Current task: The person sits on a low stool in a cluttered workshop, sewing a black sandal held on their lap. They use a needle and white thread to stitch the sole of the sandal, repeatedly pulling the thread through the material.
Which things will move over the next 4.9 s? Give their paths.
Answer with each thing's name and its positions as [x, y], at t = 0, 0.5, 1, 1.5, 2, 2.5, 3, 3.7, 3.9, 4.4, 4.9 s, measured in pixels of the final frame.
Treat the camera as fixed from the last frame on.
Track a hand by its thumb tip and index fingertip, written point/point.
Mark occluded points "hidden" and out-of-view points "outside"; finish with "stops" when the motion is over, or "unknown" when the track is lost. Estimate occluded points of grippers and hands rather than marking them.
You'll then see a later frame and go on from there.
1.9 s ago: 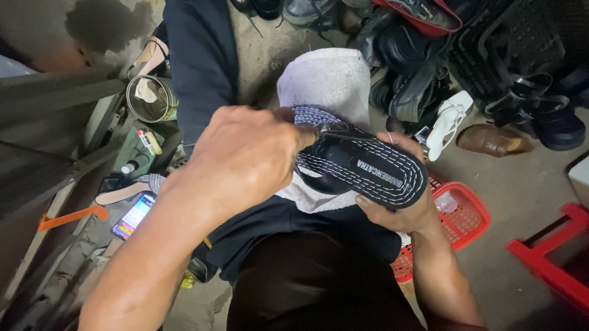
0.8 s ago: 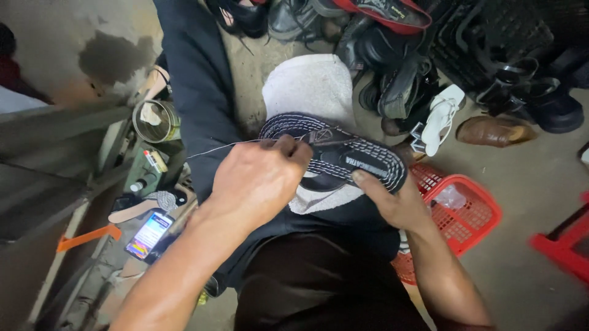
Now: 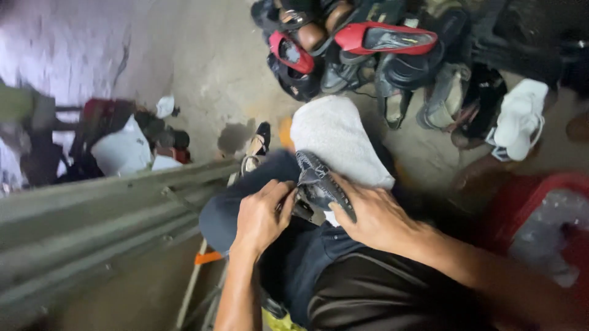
black sandal with white stitching: [322, 186] [289, 201] [276, 193] [257, 204] [268, 188] [278, 172] [268, 175] [260, 188] [260, 188] [274, 183] [296, 179]
stitching awl needle: [291, 192] [271, 206] [272, 195] [256, 199] [266, 191] [272, 177] [270, 180] [277, 201] [270, 205] [275, 200] [265, 203]
white thread: [271, 176] [266, 187] [266, 187] [276, 185] [286, 183] [288, 154] [276, 162] [266, 188] [262, 184] [265, 192] [266, 193]
left hand: [293, 191]/[296, 191] [272, 212]/[274, 207] [274, 195]/[276, 202] [257, 206]/[258, 194] [270, 186]/[270, 170] [275, 172]/[278, 160] [275, 182]/[273, 162] [279, 199]/[280, 208] [272, 201]/[277, 207] [278, 200]/[282, 213] [271, 203]/[269, 214]
right hand: [333, 204]/[331, 176] [309, 244]/[292, 193] [297, 222]/[286, 185] [287, 198]/[293, 197] [301, 192]/[296, 193] [299, 154]/[292, 154] [294, 170]/[275, 151] [304, 184]/[299, 190] [306, 195]/[306, 197] [285, 212]/[285, 160] [303, 204]/[304, 156]

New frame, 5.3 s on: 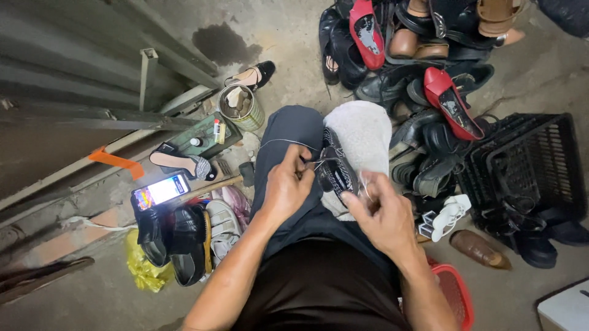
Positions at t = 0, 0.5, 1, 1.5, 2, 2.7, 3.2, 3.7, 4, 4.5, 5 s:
black sandal with white stitching: [337, 165] [348, 168] [357, 166] [352, 163] [344, 161] [339, 162] [343, 165] [347, 165] [354, 167] [369, 178] [374, 181]
stitching awl needle: [307, 163] [325, 166] [339, 154] [312, 170] [119, 198] [311, 167] [324, 167] [334, 171] [343, 175] [353, 169] [357, 161]
white thread: [318, 161] [301, 142] [305, 139] [313, 135] [313, 154] [316, 162] [275, 167] [283, 170] [281, 172] [305, 163] [270, 160]
left hand: [307, 168]/[306, 161] [322, 171]/[335, 157] [338, 154]/[340, 158] [320, 179]/[316, 184] [63, 191]/[87, 200] [307, 173]/[315, 161] [322, 170]/[331, 160] [336, 179]/[345, 164] [344, 181]/[351, 168] [340, 189]/[354, 173] [341, 170]/[353, 173]
right hand: [345, 197]/[360, 178] [374, 190]/[375, 163] [383, 191]/[384, 166] [381, 180]/[382, 157] [456, 148]/[470, 150] [360, 156]/[355, 161] [401, 168]/[382, 164] [361, 194]/[360, 185] [383, 176]/[371, 182] [416, 183]/[403, 200] [407, 188]/[391, 189]

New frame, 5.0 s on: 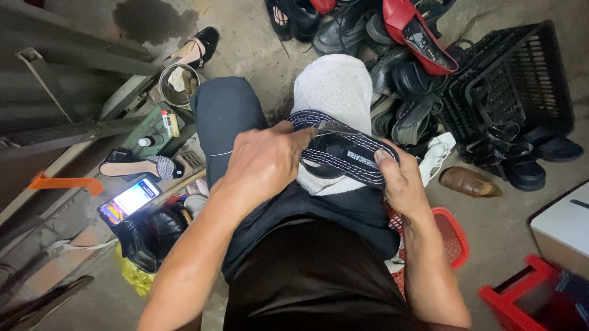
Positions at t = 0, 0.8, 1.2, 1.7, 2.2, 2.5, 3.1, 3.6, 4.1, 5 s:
black sandal with white stitching: [341, 147] [350, 141] [351, 141] [348, 141] [312, 143] [306, 145] [309, 148] [287, 147] [283, 148] [289, 150]
stitching awl needle: [315, 131] [325, 125] [328, 125] [328, 128] [282, 138] [281, 140] [273, 140] [252, 139] [251, 139] [234, 161]
white thread: [219, 154] [219, 154] [219, 154] [219, 154] [219, 154] [219, 154] [219, 154] [219, 154] [283, 131] [260, 149]
left hand: [298, 146]/[314, 145] [307, 136]/[310, 144] [312, 135]/[313, 146] [314, 141]/[309, 151] [270, 142]/[267, 156] [272, 141]/[277, 150] [273, 141]/[274, 140] [261, 145]/[264, 133] [254, 141]/[261, 129] [249, 167]/[231, 168]
right hand: [375, 150]/[359, 153] [393, 145]/[383, 162] [393, 147]/[384, 161] [373, 147]/[362, 143] [319, 166]/[320, 138] [313, 167]/[316, 138] [290, 186]/[301, 137] [304, 140]/[307, 128] [301, 132]/[295, 129] [315, 153]/[298, 149]

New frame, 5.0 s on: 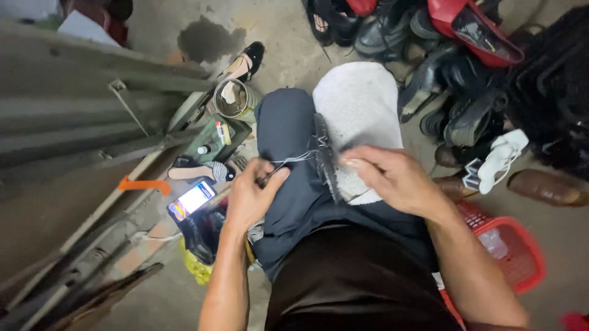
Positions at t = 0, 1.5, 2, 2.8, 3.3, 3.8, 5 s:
black sandal with white stitching: [324, 158] [342, 153] [350, 146] [345, 143] [335, 151] [335, 151] [346, 145]
stitching awl needle: [275, 168] [307, 158] [329, 146] [180, 204] [254, 180] [311, 160] [332, 155]
white thread: [299, 157] [320, 153] [344, 145] [263, 170] [287, 158] [274, 160] [271, 159]
left hand: [289, 175]/[272, 175] [313, 159]/[311, 152] [330, 149]/[329, 138] [166, 197]/[169, 199] [127, 202]/[111, 193] [311, 169]/[316, 157] [330, 160]/[339, 144]
right hand: [349, 161]/[333, 158] [353, 170]/[362, 175] [373, 158]/[374, 175] [365, 155]/[364, 158] [382, 156]/[366, 144] [374, 148]/[379, 124] [357, 170]/[369, 168]

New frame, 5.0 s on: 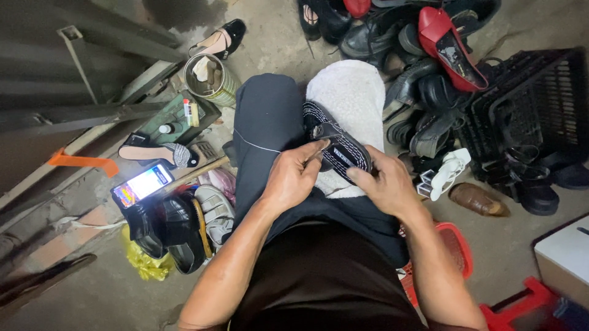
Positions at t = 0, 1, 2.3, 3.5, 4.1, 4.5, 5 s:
black sandal with white stitching: [337, 143] [366, 143] [362, 145] [312, 146] [303, 137] stops
stitching awl needle: [321, 150] [306, 137] [344, 145] [287, 142] [275, 129] stops
white thread: [260, 147] [261, 143] [261, 143] [346, 141] [337, 133] [355, 125] [352, 124]
left hand: [320, 155]/[328, 140] [297, 154]/[306, 138] [338, 161]/[344, 164] [285, 142]/[289, 140] [275, 130]/[274, 140] [283, 126]/[278, 145] [282, 124]/[280, 143]
right hand: [346, 168]/[355, 168] [394, 151]/[382, 176] [381, 161]/[379, 178] [356, 161]/[360, 161] [340, 152]/[333, 151] [362, 130]/[347, 131] [362, 122]/[352, 129]

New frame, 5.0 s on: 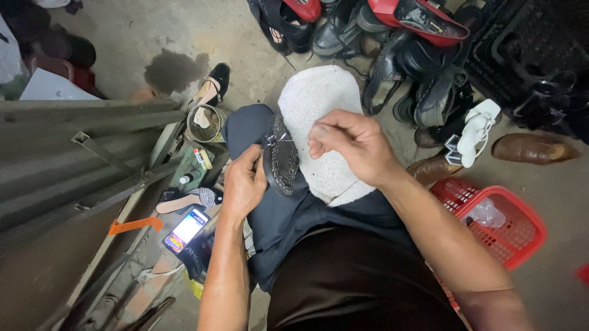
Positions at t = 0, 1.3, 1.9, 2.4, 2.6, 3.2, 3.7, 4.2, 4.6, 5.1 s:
black sandal with white stitching: [281, 156] [288, 159] [288, 159] [295, 153] [300, 150] [308, 150] [316, 150] [313, 152] [304, 156] [304, 156]
stitching awl needle: [259, 160] [237, 189] [265, 172] [275, 169] [279, 181] [281, 167] [296, 163] [154, 258] [166, 247] [273, 173]
white thread: [292, 141] [263, 167] [262, 161] [277, 160] [277, 167] [281, 164] [300, 157] [237, 188] [272, 165] [268, 168]
left hand: [262, 150]/[267, 167] [247, 191]/[236, 210] [273, 169]/[267, 152] [281, 170]/[283, 174] [290, 182]/[289, 191] [284, 168]/[281, 184] [299, 166]/[298, 162] [124, 258]/[124, 252] [173, 235]/[174, 233] [283, 179]/[272, 156]
right hand: [317, 129]/[311, 139] [307, 146]/[298, 144] [315, 182]/[306, 175] [304, 172]/[300, 139] [302, 166]/[304, 142] [317, 164]/[320, 153] [325, 159]/[329, 157] [308, 177]/[318, 144] [396, 113]/[402, 92] [309, 148]/[312, 151]

